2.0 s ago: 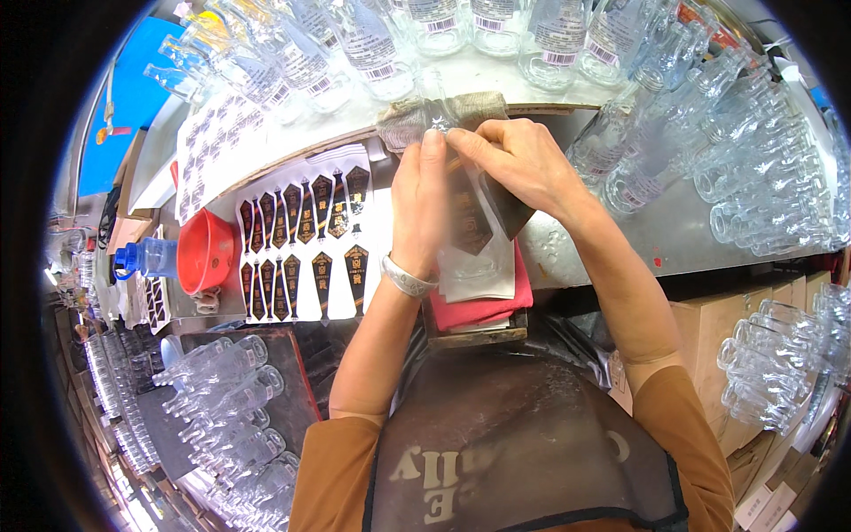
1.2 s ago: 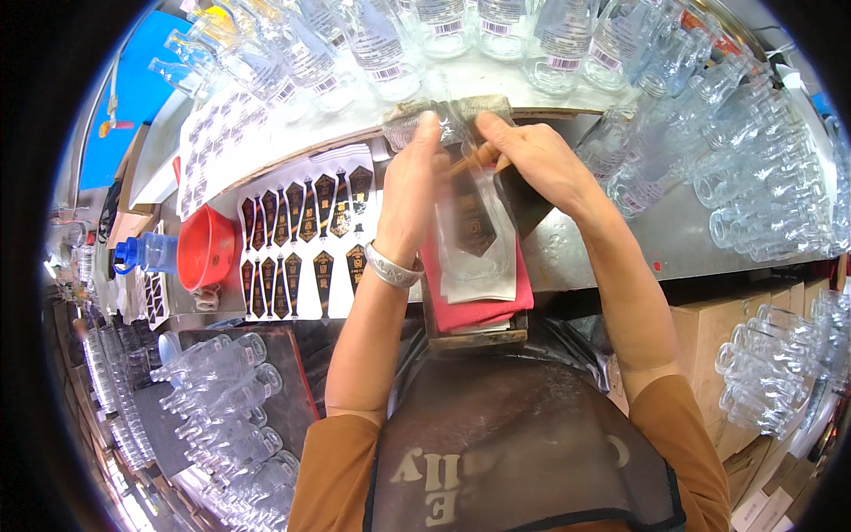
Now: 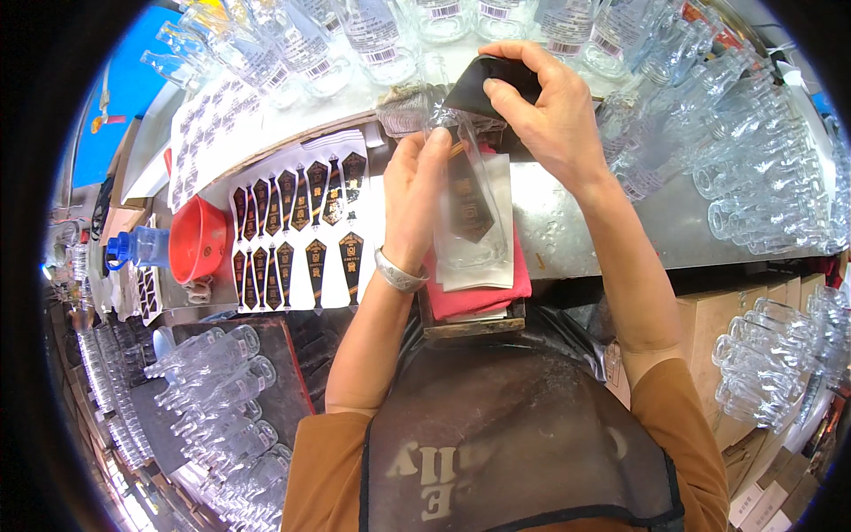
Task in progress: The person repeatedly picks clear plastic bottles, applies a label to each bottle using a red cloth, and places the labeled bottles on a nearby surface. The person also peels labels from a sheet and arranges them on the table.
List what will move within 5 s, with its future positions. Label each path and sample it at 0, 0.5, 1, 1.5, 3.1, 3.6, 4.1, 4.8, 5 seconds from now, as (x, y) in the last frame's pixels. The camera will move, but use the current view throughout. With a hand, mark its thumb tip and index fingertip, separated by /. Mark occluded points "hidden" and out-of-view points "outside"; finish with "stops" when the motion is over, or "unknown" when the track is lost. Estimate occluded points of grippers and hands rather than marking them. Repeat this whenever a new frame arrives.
clear bottle: (464, 186) (468, 186) (465, 191) (467, 189) (454, 169) (461, 187) (467, 175) stops
black scraper card: (487, 88) (465, 62) (494, 133) (510, 116) (457, 278) (528, 298) (546, 298) hidden hidden
left hand: (436, 132)/(451, 140) (442, 128)/(453, 141) (428, 116)/(459, 134) (430, 109)/(468, 129) (397, 197)/(380, 166) (487, 266)/(417, 188) (489, 261)/(431, 180) (231, 183)/(204, 167) (201, 191)/(200, 183)
right hand: (492, 86)/(486, 61) (466, 67)/(449, 37) (502, 115)/(516, 95) (513, 112)/(521, 84) (469, 283)/(446, 274) (523, 282)/(504, 265) (514, 224)/(506, 197) (525, 268)/(527, 201) (502, 275)/(510, 198)

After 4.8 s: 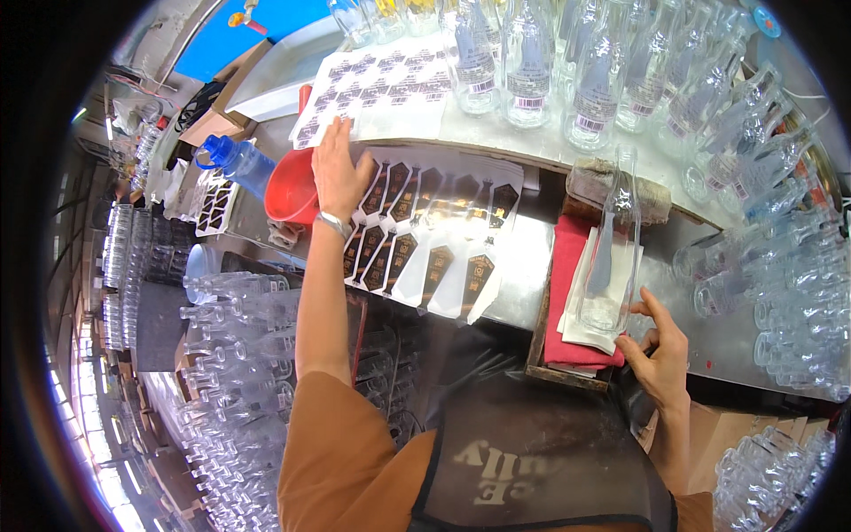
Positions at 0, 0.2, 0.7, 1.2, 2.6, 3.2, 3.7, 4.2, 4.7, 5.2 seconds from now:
clear bottle: (610, 253) (605, 252) (586, 236) (578, 243) (585, 243) (590, 252) (606, 201) (587, 240) (569, 242) (586, 260)
black scraper card: hidden hidden hidden hidden (659, 280) (645, 249) (658, 235) (670, 220) (635, 354) hidden
clear barcode label: hidden (338, 130) (444, 172) (591, 253) (595, 261) (597, 265) (595, 261) (592, 257) (571, 257) (599, 271)
left hand: (368, 152)/(346, 122) (333, 143)/(335, 135) (601, 302)/(610, 232) (597, 284)/(617, 240) (598, 284)/(612, 243) (595, 314)/(583, 231) (586, 326)/(574, 238) (583, 327)/(564, 243) (565, 325)/(567, 259) (564, 249)/(559, 212)
right hand: (621, 341)/(643, 289) (601, 341)/(634, 282) (601, 334)/(631, 278) (603, 332)/(631, 277) (675, 271)/(663, 257) (656, 238)/(655, 207) (593, 275)/(592, 260) (647, 234)/(646, 215) (630, 343)/(626, 323) (627, 260)/(628, 244)

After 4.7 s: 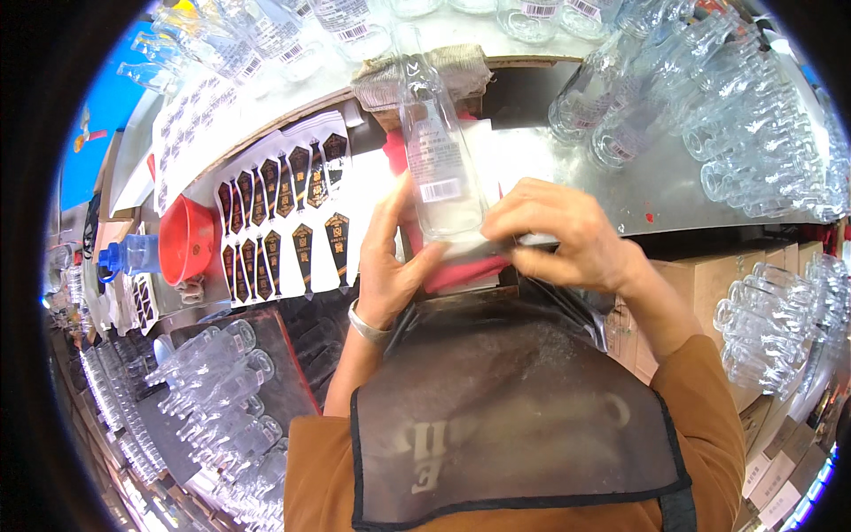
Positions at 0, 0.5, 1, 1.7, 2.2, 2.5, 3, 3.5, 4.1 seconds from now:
clear bottle: (437, 153) (450, 163) (489, 173) (655, 115) (646, 112) stops
clear bottle: hidden hidden hidden hidden (729, 121) hidden (454, 95) (443, 138) (445, 153)
black scraper card: (521, 245) hidden hidden (709, 146) (726, 133) (837, 196) (527, 97) hidden hidden
clear barcode label: (436, 168) (449, 169) (557, 144) (667, 132) (663, 136) hidden hidden hidden hidden
left hand: (443, 243)/(407, 174) (383, 168)/(374, 133) (512, 222)/(471, 120) (513, 237)/(509, 164) (514, 235)/(517, 174) (514, 239)/(517, 177) (447, 179)/(437, 115) (399, 174)/(382, 134) (418, 201)/(405, 163)
right hand: (512, 234)/(488, 214) (444, 143)/(430, 125) (565, 158)/(568, 95) (705, 80)/(717, 76) (729, 76)/(736, 64) unknown

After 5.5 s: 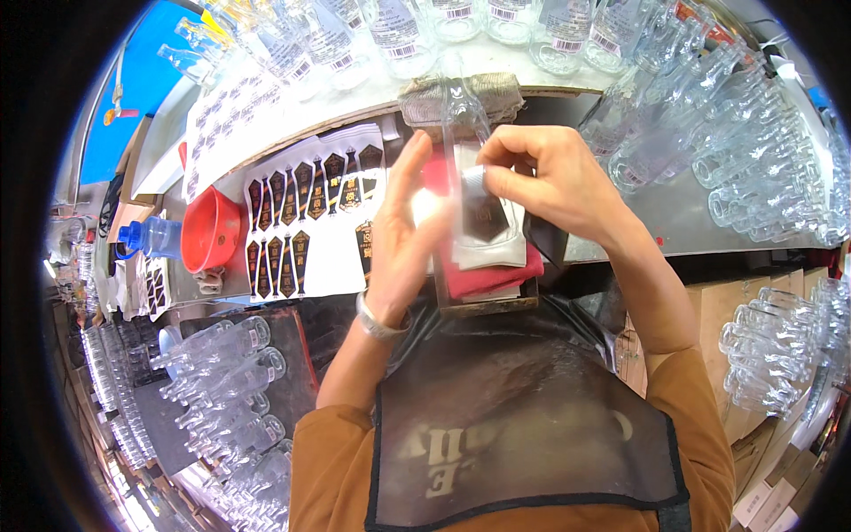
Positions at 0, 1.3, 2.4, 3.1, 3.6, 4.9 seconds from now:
black scraper card: (548, 239) (536, 252) (544, 267) (502, 116) (482, 73) (517, 73)
black and gold tie-shaped label: (479, 206) (469, 197) (469, 179) (472, 191) stops
left hand: (446, 197)/(421, 140) (472, 174)/(467, 120) (468, 198)/(440, 147) (474, 199)/(436, 146) (477, 203)/(433, 148) (474, 243)/(435, 168)
right hand: (491, 179)/(490, 171) (487, 190)/(494, 155) (494, 200)/(497, 171) (509, 117)/(494, 88) (483, 93)/(461, 73) (521, 77)/(507, 57)

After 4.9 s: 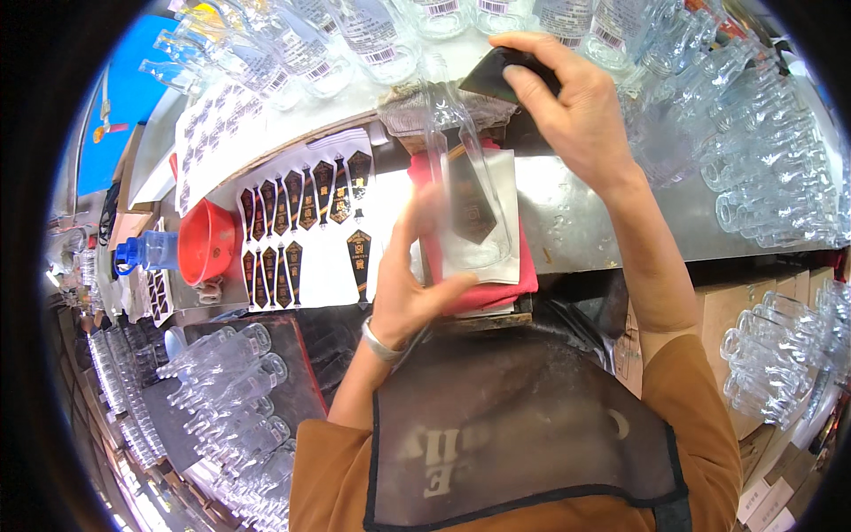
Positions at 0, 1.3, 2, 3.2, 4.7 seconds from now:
clear bottle: (465, 186) (466, 190) (466, 187) (469, 195) (455, 170)
black scraper card: (503, 77) (530, 181) (536, 201) (456, 109) (467, 231)
left hand: (463, 260)/(420, 181) (418, 123)/(453, 139) (437, 111)/(455, 140) (400, 130)/(446, 127) (477, 262)/(401, 183)
right hand: (508, 81)/(492, 59) (447, 107)/(478, 154) (561, 135)/(522, 159) (465, 99)/(438, 72) (478, 251)/(458, 234)

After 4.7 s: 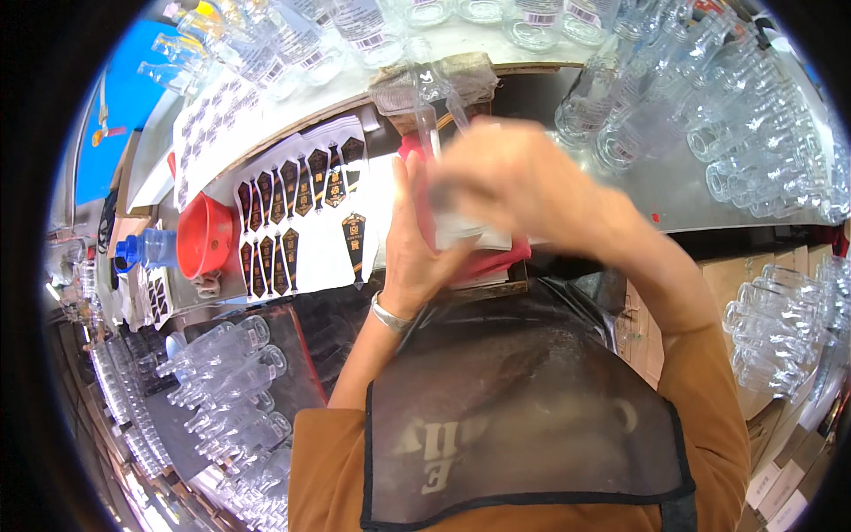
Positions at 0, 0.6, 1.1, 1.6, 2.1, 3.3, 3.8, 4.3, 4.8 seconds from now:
clear bottle: (447, 144) (465, 149) (468, 139) (470, 141) (453, 143) (453, 151) (455, 148) (455, 153) (464, 156)
black scraper card: (459, 193) (547, 219) hidden hidden hidden (549, 196) (509, 167) (475, 136) (435, 103)
black and gold tie-shaped label: hidden (447, 156) (462, 155) (464, 160) (455, 156) hidden hidden hidden hidden
clear barcode label: hidden hidden (235, 101) (257, 121) hidden (457, 161) (456, 157) (453, 161) (460, 162)
left hand: (471, 233)/(395, 156) (498, 227)/(425, 144) (350, 149)/(294, 113) (285, 147)/(262, 119) (369, 148)/(349, 109) (456, 179)/(449, 127) (454, 182)/(450, 130) (468, 221)/(409, 138) (480, 233)/(391, 155)
right hand: (470, 212)/(451, 196) (527, 158)/(498, 187) (531, 210)/(531, 181) (528, 231)/(525, 176) (500, 226)/(498, 172) (566, 152)/(538, 159) (513, 151)/(503, 125) (488, 131)/(463, 115) (445, 139)/(432, 125)

